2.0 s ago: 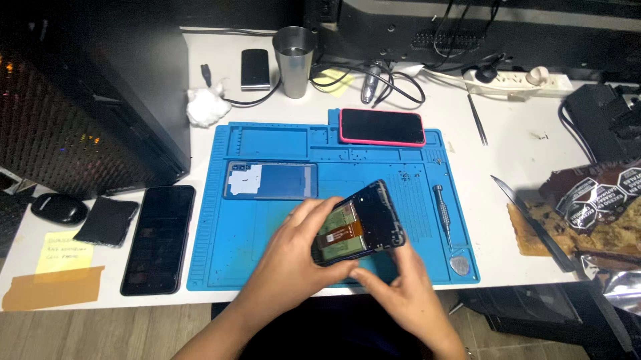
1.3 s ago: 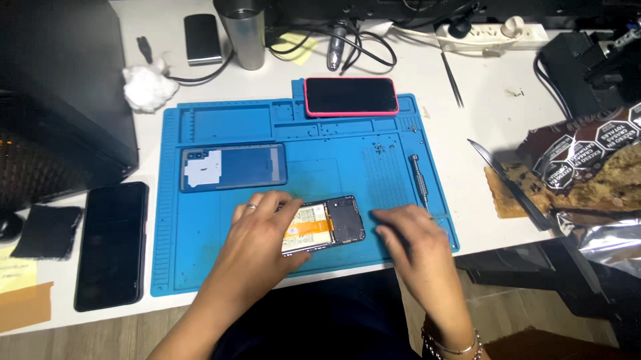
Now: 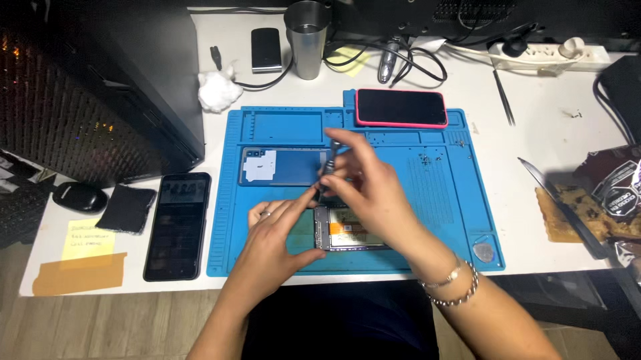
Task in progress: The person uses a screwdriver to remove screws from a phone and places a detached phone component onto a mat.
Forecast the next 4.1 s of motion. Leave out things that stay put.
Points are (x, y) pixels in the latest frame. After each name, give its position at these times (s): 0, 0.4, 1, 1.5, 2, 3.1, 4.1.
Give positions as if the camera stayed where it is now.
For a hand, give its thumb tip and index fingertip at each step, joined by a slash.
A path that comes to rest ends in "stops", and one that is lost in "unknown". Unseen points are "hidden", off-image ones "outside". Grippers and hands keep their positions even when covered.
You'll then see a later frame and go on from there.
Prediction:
left hand: (326, 257)/(316, 189) (325, 257)/(313, 196) (327, 254)/(313, 213) (328, 251)/(318, 226) (327, 252)/(319, 225) (343, 268)/(345, 247) (343, 268)/(345, 247)
right hand: (325, 180)/(326, 135) (323, 179)/(321, 138) (323, 182)/(315, 144) (324, 182)/(316, 146) (324, 182)/(316, 145) (320, 183)/(309, 149) (323, 180)/(308, 147)

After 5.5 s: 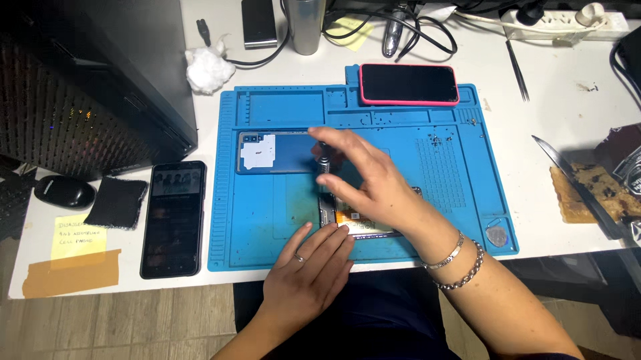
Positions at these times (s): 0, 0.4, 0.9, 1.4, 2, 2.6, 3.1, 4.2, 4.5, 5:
precision screwdriver: (324, 164) (326, 159) (328, 158) (327, 165) (323, 165) (324, 167) (322, 165) (334, 155) stops
right hand: (319, 177)/(311, 134) (325, 172)/(317, 129) (326, 171)/(321, 129) (325, 180)/(314, 141) (330, 175)/(308, 138) (320, 180)/(308, 138) (318, 188)/(310, 137) (332, 168)/(325, 126) stops

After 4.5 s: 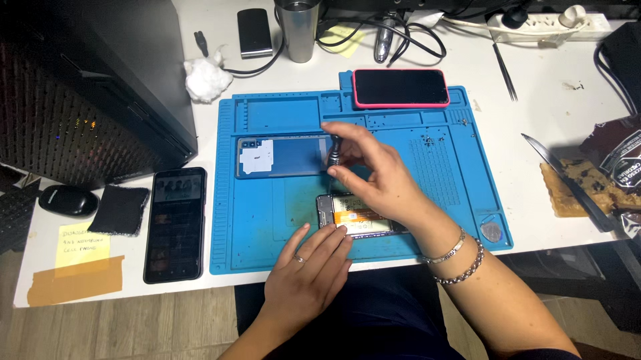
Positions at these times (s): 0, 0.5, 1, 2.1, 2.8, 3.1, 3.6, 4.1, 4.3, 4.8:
precision screwdriver: (335, 157) (334, 158) (331, 167) (334, 165) (334, 164) (336, 161) (346, 149) (361, 140) (364, 139) (367, 137)
left hand: (349, 261)/(351, 239) (348, 260)/(350, 239) (348, 260)/(350, 239) (348, 260)/(351, 239) (348, 261)/(351, 239) (349, 260)/(351, 240) (351, 263)/(354, 245) (328, 200)/(330, 193) (326, 198)/(328, 195) (269, 195)/(273, 192)
right hand: (330, 170)/(324, 130) (331, 170)/(324, 132) (344, 173)/(320, 139) (338, 171)/(320, 141) (326, 183)/(322, 135) (328, 176)/(324, 133) (342, 163)/(344, 114) (356, 154)/(370, 98) (357, 154)/(375, 94) (362, 151)/(380, 93)

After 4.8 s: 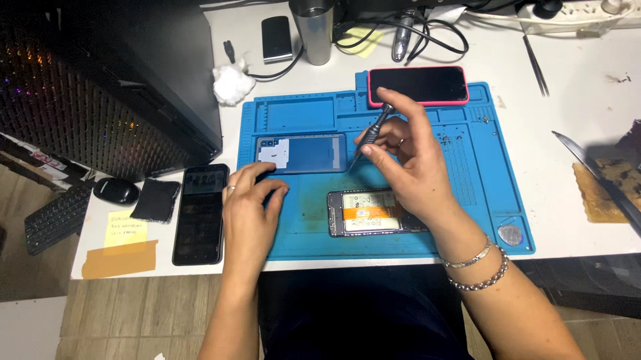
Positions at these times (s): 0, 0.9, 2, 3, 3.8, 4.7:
precision screwdriver: (371, 136) (355, 169) (345, 176) (334, 182) (334, 183) (346, 177)
left hand: (281, 191)/(285, 189) (347, 237)/(323, 176) stops
right hand: (367, 150)/(382, 93) (350, 181)/(358, 137) (351, 186)/(348, 144) (336, 190)/(325, 159) (326, 205)/(327, 155) (346, 188)/(348, 143)

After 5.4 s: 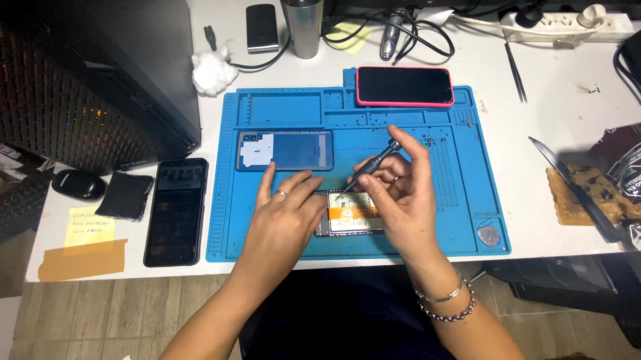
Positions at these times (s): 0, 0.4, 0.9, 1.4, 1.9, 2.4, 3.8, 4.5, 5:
precision screwdriver: (371, 166) (374, 167) (380, 164) (380, 163) (382, 163) (382, 164) (384, 162) (382, 163) (334, 177)
left hand: (323, 210)/(324, 204) (323, 211)/(329, 205) (320, 207)/(328, 197) (324, 209)/(330, 197) (317, 206)/(321, 201) (323, 212)/(327, 206) (261, 194)/(262, 185) (262, 193)/(266, 190) (323, 245)/(302, 168)
right hand: (363, 178)/(392, 129) (368, 179)/(400, 130) (373, 174)/(412, 126) (373, 173)/(413, 125) (376, 173)/(415, 125) (376, 173)/(416, 126) (377, 171)/(418, 125) (374, 172)/(413, 124) (331, 193)/(344, 142)

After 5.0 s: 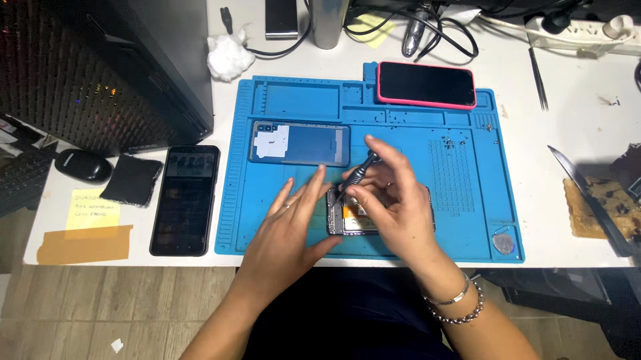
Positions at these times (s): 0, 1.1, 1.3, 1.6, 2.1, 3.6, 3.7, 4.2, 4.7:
precision screwdriver: (357, 176) (347, 176) (339, 180) (339, 179) (335, 180) (338, 178) (340, 178) (339, 179) (370, 165)
left hand: (338, 244)/(324, 164) (340, 239)/(321, 170) (341, 240)/(318, 169) (339, 240)/(317, 168) (340, 238)/(314, 166) (341, 238)/(310, 163) (341, 238)/(312, 163) (342, 238)/(313, 164) (329, 212)/(334, 203)
right hand: (351, 192)/(371, 140) (343, 188)/(355, 143) (343, 194)/(338, 153) (339, 190)/(340, 153) (339, 190)/(332, 153) (342, 188)/(336, 148) (337, 193)/(339, 148) (329, 196)/(338, 147) (358, 178)/(399, 125)

